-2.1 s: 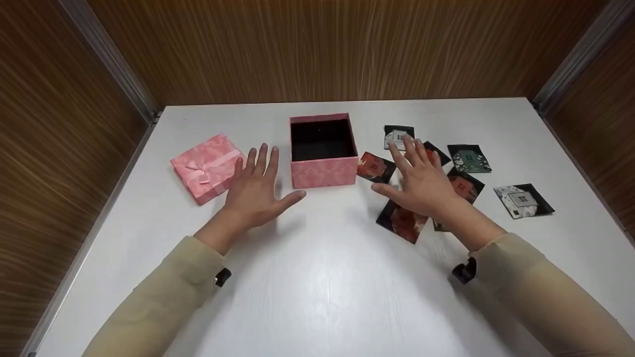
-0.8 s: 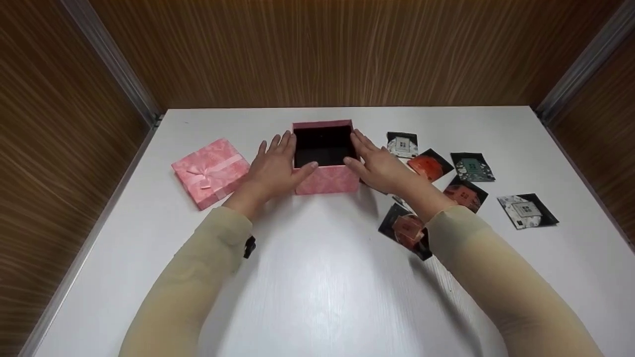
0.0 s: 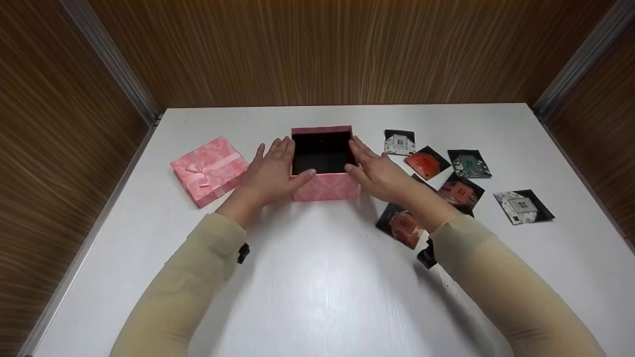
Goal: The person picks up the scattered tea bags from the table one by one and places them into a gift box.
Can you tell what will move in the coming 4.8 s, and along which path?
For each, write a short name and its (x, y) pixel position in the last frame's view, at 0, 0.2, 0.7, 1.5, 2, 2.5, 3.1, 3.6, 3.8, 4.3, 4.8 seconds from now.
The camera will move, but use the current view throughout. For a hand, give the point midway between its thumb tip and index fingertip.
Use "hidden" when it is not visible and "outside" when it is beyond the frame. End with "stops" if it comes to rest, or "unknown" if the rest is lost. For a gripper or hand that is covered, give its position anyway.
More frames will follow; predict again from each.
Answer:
open pink gift box: (324, 164) (324, 167) (325, 174) (328, 191) (330, 202) (333, 209) stops
left hand: (309, 154) (309, 157) (309, 165) (310, 183) (312, 195) (314, 204) stops

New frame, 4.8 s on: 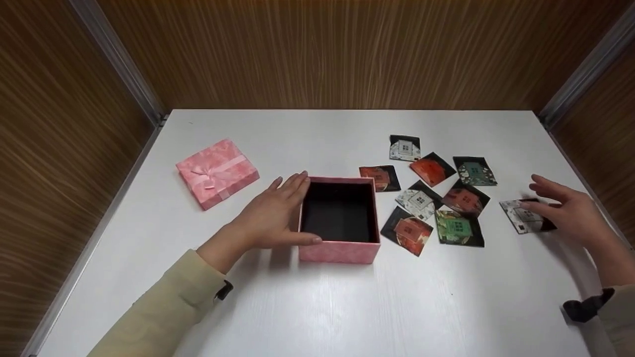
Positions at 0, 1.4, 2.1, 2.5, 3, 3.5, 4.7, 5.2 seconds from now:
white and black tea bag: (527, 215) (524, 216) (444, 186) (391, 194) (354, 196) (337, 199) (318, 207) (320, 210)
right hand: (529, 186) (528, 196) (460, 178) (407, 185) (370, 192) (350, 194) (326, 209) (335, 201)

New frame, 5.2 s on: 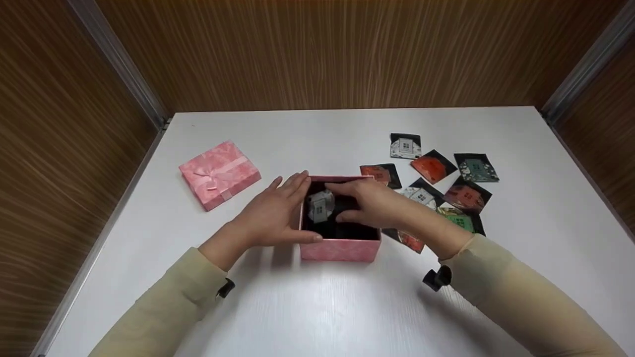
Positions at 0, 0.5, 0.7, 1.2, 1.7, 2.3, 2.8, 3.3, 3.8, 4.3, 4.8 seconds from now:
right hand: (336, 199) (391, 162) (428, 143) (485, 141) (492, 151) (485, 157) (483, 160) stops

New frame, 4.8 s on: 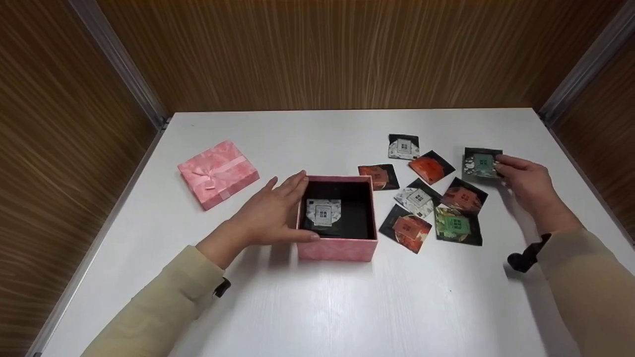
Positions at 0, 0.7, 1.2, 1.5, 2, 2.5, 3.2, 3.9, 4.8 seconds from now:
teal and black tea bag: (482, 164) (463, 150) (421, 153) (391, 166) (351, 189) (333, 199) (323, 205) (319, 212) (320, 216)
right hand: (496, 158) (482, 145) (439, 145) (410, 158) (368, 184) (347, 194) (335, 202) (332, 209) (332, 213)

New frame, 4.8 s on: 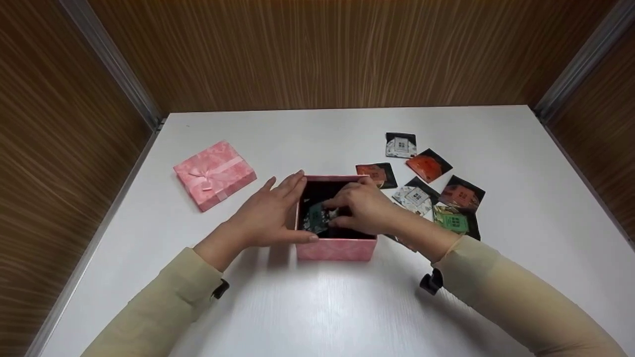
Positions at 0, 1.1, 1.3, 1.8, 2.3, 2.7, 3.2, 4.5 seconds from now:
right hand: (331, 213) (409, 147) (443, 141) (474, 157) (473, 181) (471, 185) stops

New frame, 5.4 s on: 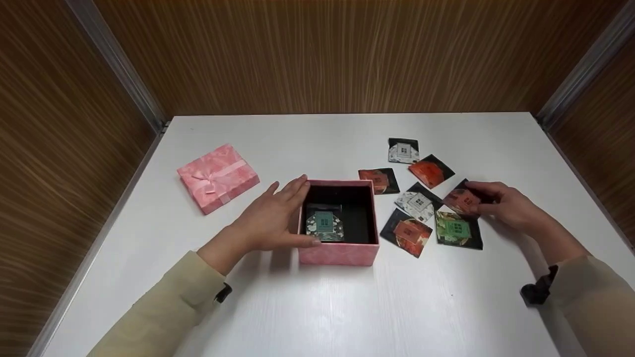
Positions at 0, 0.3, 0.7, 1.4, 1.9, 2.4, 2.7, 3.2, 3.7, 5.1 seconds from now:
dark red and black tea bag: (464, 199) (464, 199) (465, 199) (477, 185) (469, 167) (449, 158) (434, 165) (394, 159) (361, 172) (325, 217)
right hand: (474, 193) (474, 192) (472, 190) (485, 174) (482, 158) (462, 147) (445, 151) (409, 155) (375, 168) (332, 201)

